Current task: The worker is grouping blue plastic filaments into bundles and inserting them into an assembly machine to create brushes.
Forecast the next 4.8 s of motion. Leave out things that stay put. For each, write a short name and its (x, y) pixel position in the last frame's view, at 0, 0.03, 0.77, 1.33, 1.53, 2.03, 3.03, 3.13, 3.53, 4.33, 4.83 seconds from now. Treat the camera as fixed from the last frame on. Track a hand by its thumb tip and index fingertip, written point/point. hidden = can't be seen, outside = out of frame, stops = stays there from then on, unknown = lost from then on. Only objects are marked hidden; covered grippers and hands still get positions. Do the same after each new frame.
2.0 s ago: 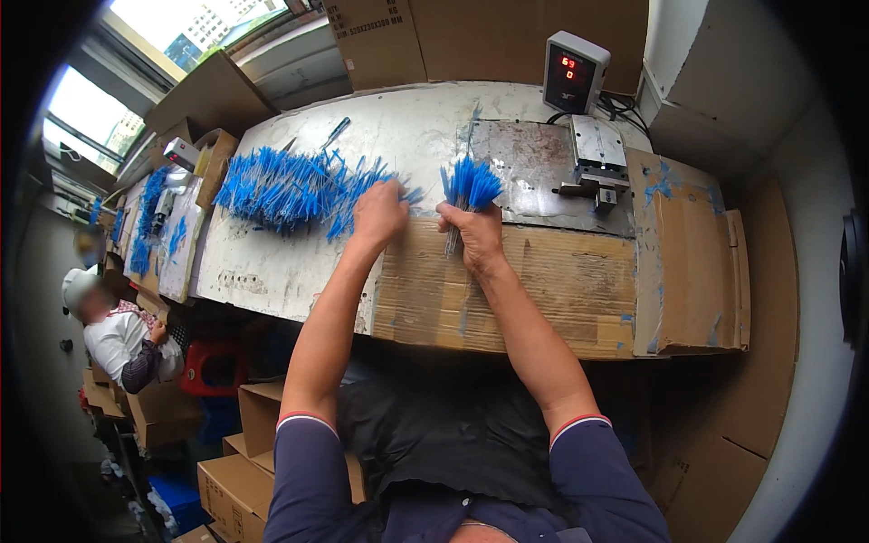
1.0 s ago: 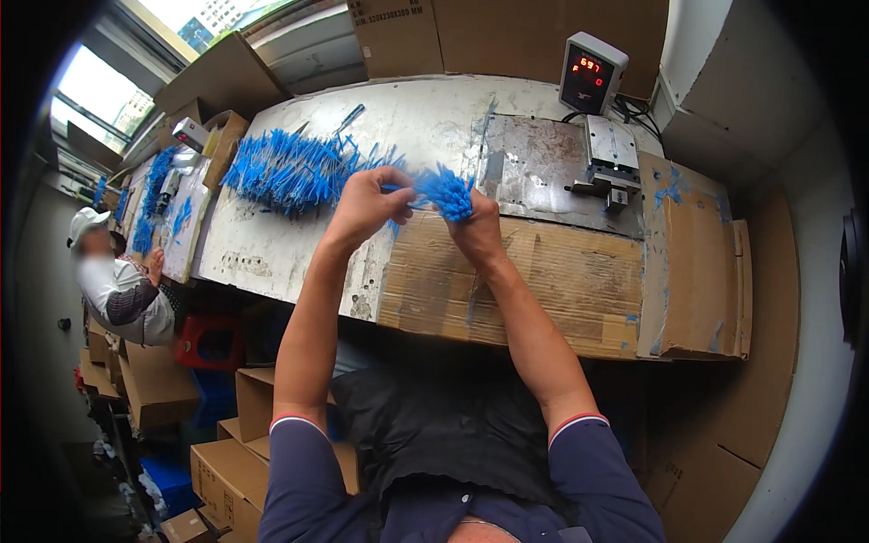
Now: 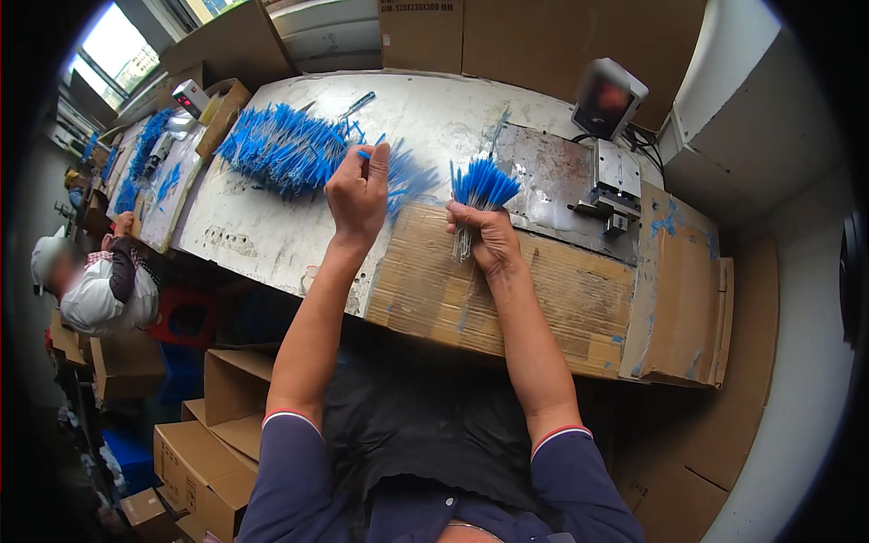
few blue-tipped filaments: (369, 152) (370, 153) (351, 153) (376, 161) (357, 155) (367, 176) hidden hidden hidden hidden hidden
single blue-tipped filament: hidden hidden hidden hidden hidden (396, 312) (406, 300) (406, 273) (439, 210) hidden hidden
left hand: (384, 146)/(385, 163) (386, 146)/(383, 160) (354, 141)/(369, 148) (389, 146)/(401, 156) (364, 145)/(378, 151) (374, 162)/(385, 168) (403, 301)/(400, 292) (408, 276)/(402, 269) (449, 198)/(447, 196) (404, 198)/(411, 176) (368, 160)/(367, 152)
right hand: (452, 207)/(454, 198) (453, 207)/(454, 198) (466, 195)/(467, 185) (448, 207)/(454, 197) (445, 210)/(451, 197) (451, 207)/(456, 195) (469, 197)/(472, 192) (465, 204)/(469, 196) (454, 215)/(457, 195) (457, 204)/(459, 199) (458, 203)/(461, 199)

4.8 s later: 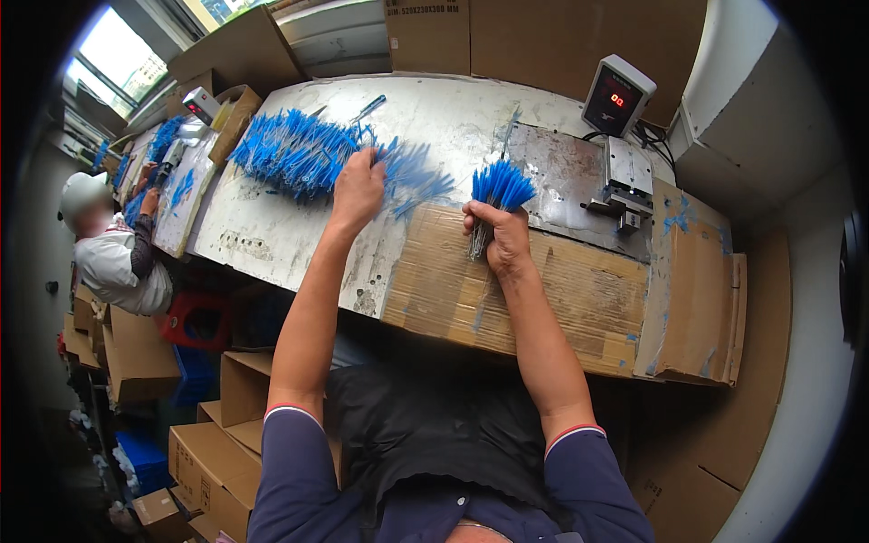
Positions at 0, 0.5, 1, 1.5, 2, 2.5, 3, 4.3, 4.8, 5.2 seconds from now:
large bundle of blue-tipped filaments: (497, 198) (497, 198) (496, 196) (517, 190) (515, 193) (525, 189) (498, 192) (518, 192) (518, 197) (495, 201)
small bunch of blue-tipped filaments: (372, 153) (368, 147) (369, 139) (416, 167) (449, 195) (443, 180) (455, 183) (237, 276) (216, 331) (254, 272)
left hand: (380, 162)/(379, 154) (371, 150)/(368, 143) (380, 145)/(387, 142) (424, 175)/(431, 177) (451, 204)/(456, 209) (449, 180)/(460, 184) (461, 183)/(461, 187) (238, 249)/(241, 252) (214, 312)/(216, 314) (235, 250)/(241, 245)
right hand: (471, 204)/(474, 200) (472, 203)/(472, 199) (472, 200)/(473, 197) (485, 190)/(491, 183) (492, 190)/(486, 183) (498, 195)/(500, 182) (469, 202)/(476, 195) (493, 198)/(492, 195) (498, 201)/(496, 197) (466, 218)/(474, 199)

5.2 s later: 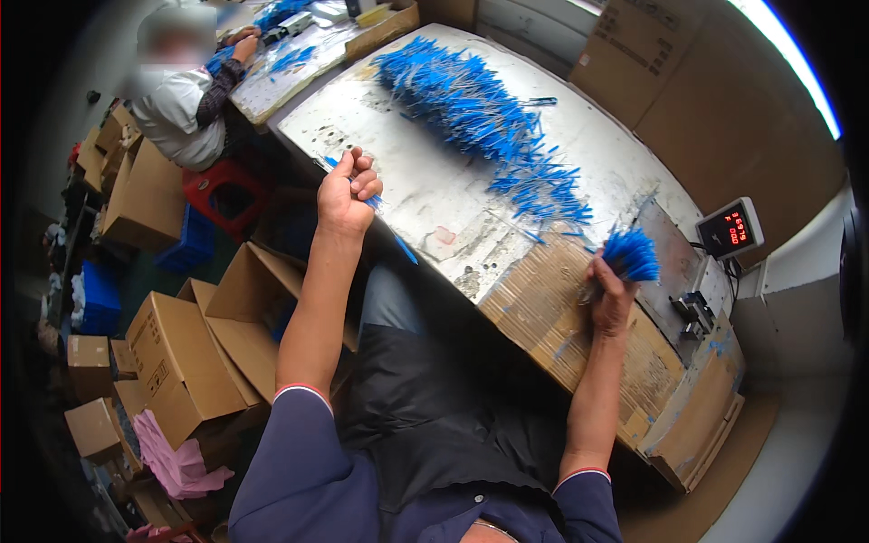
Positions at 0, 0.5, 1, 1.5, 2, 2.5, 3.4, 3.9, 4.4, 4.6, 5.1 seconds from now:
large bundle of blue-tipped filaments: (625, 261) (618, 263) (622, 257) (610, 250) (614, 251) (632, 260) stops
small bunch of blue-tipped filaments: (356, 186) (547, 222) (555, 240) (574, 244) (575, 235) (559, 217) (574, 266) (576, 265) (580, 259) (579, 254) (582, 248)
left hand: (347, 152)/(358, 152) (532, 191)/(549, 197) (559, 199)/(571, 202) (590, 230)/(601, 222) (589, 236)/(596, 234) (574, 221)/(580, 223) (584, 277)/(573, 288) (581, 292)/(574, 293) (580, 269)/(583, 257) (574, 264)/(577, 257) (580, 255)/(579, 246)
right hand: (596, 259)/(607, 247) (583, 258)/(597, 249) (598, 252)/(607, 246) (586, 252)/(599, 230) (590, 251)/(599, 237) (610, 249)/(613, 246) (604, 255)/(604, 247) (600, 253)/(599, 251) (601, 248)/(602, 248) stops

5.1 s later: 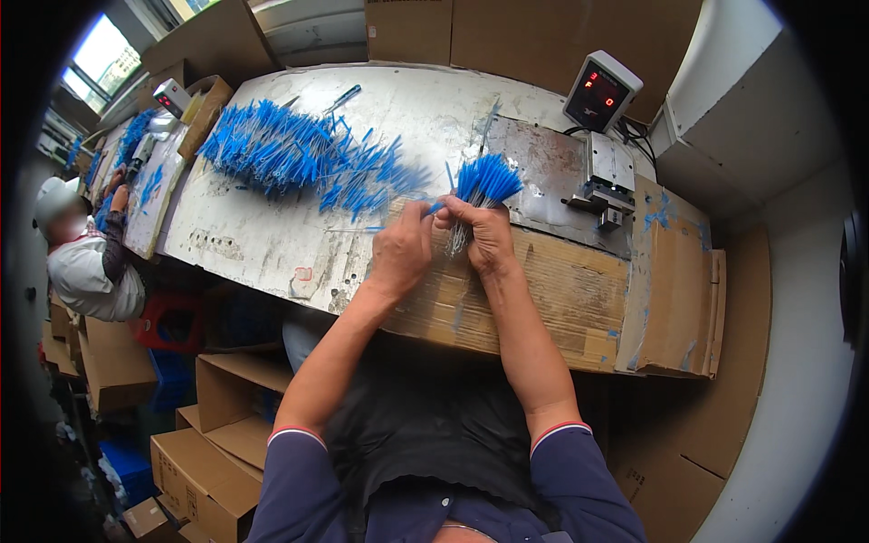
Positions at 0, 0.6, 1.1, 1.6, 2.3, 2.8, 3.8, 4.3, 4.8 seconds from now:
large bundle of blue-tipped filaments: (482, 191) (507, 192) (496, 198) (498, 189) (496, 189) (521, 190) (500, 190) stops
small bunch of blue-tipped filaments: (429, 210) (358, 202) (404, 205) (346, 196) (463, 178) hidden hidden hidden hidden
left hand: (431, 218)/(426, 210) (347, 198)/(358, 197) (403, 207)/(401, 203) (360, 188)/(366, 186) (462, 186)/(461, 175) (408, 209)/(409, 205) (442, 216)/(443, 218) (443, 225)/(449, 232) (448, 236)/(452, 238)
right hand: (449, 197)/(452, 194) (469, 189)/(475, 187) (464, 195)/(467, 191) (460, 195)/(466, 189) (459, 202)/(469, 181) (490, 185)/(494, 181) (463, 194)/(474, 186) stops

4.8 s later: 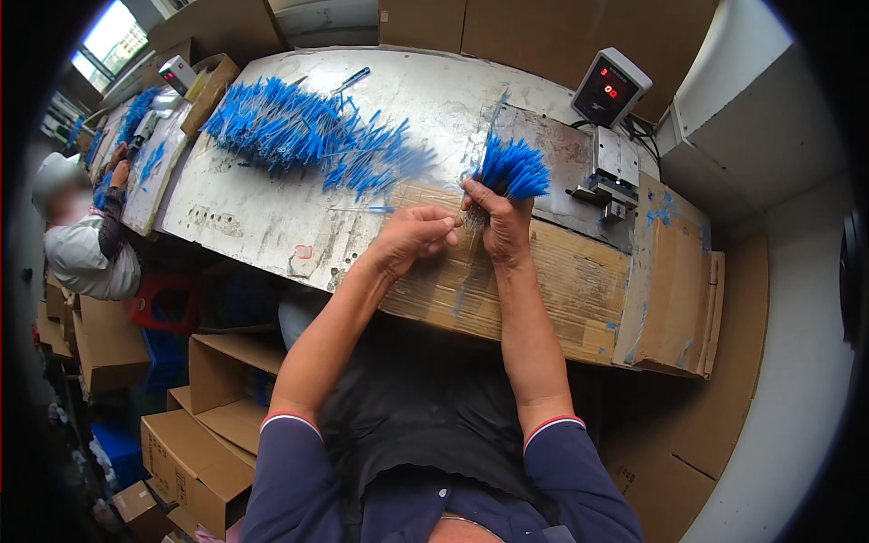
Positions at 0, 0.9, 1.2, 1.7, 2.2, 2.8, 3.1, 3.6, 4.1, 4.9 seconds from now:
large bundle of blue-tipped filaments: (508, 176) (510, 176) (509, 176) (492, 176) (512, 172) (478, 181) (481, 181) (487, 177) stops
single blue-tipped filament: (372, 209) (372, 209) (372, 209) (372, 209) (368, 208) (406, 193) (441, 184) hidden hidden hidden
few blue-tipped filaments: hidden hidden hidden hidden hidden hidden hidden hidden (391, 165) (403, 205)
left hand: (452, 219)/(456, 222) (455, 224)/(467, 223) (453, 221)/(462, 220) (445, 208)/(453, 210) (361, 211)/(361, 202) (408, 198)/(409, 199) (432, 190)/(433, 188) (403, 172)/(392, 160) (385, 165)/(377, 170) (385, 218)/(379, 218)
right hand: (469, 183)/(481, 173) (479, 181)/(473, 178) (477, 181)/(472, 179) (459, 192)/(464, 177) (481, 175)/(478, 169) (449, 192)/(452, 182) (451, 194)/(453, 184) (460, 184)/(460, 179) stops

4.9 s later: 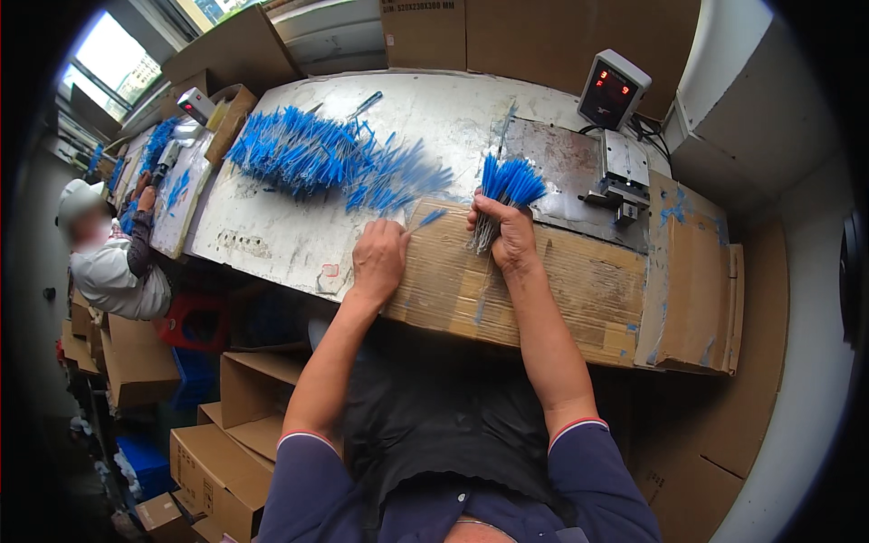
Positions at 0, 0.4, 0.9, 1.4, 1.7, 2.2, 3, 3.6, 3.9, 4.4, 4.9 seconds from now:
large bundle of blue-tipped filaments: (506, 191) (500, 192) (507, 189) (502, 190) (505, 190) (513, 187) (525, 187) (551, 193) (553, 197) (553, 182) (488, 194)
few blue-tipped filaments: (424, 223) (426, 206) (448, 204) hidden hidden hidden hidden hidden hidden hidden hidden
few blue-tipped filaments: hidden hidden hidden hidden (399, 167) (459, 176) (473, 210) (460, 224) (469, 229) (455, 211) (452, 184)
left hand: (408, 236)/(402, 236) (427, 213)/(421, 215) (437, 201)/(433, 197) (405, 193)/(406, 188) (401, 178)/(399, 175) (449, 191)/(457, 198) (464, 220)/(465, 219) (463, 236)/(466, 231) (463, 240)/(471, 246) (461, 223)/(467, 224) (455, 194)/(464, 177)
right hand: (479, 198)/(478, 193) (473, 202)/(473, 196) (480, 198)/(483, 191) (475, 201)/(480, 193) (478, 197)/(480, 193) (481, 193)/(484, 187) (491, 190)/(496, 182) (517, 184)/(522, 177) (523, 184)/(529, 178) (524, 183)/(528, 173) (460, 211)/(461, 193)

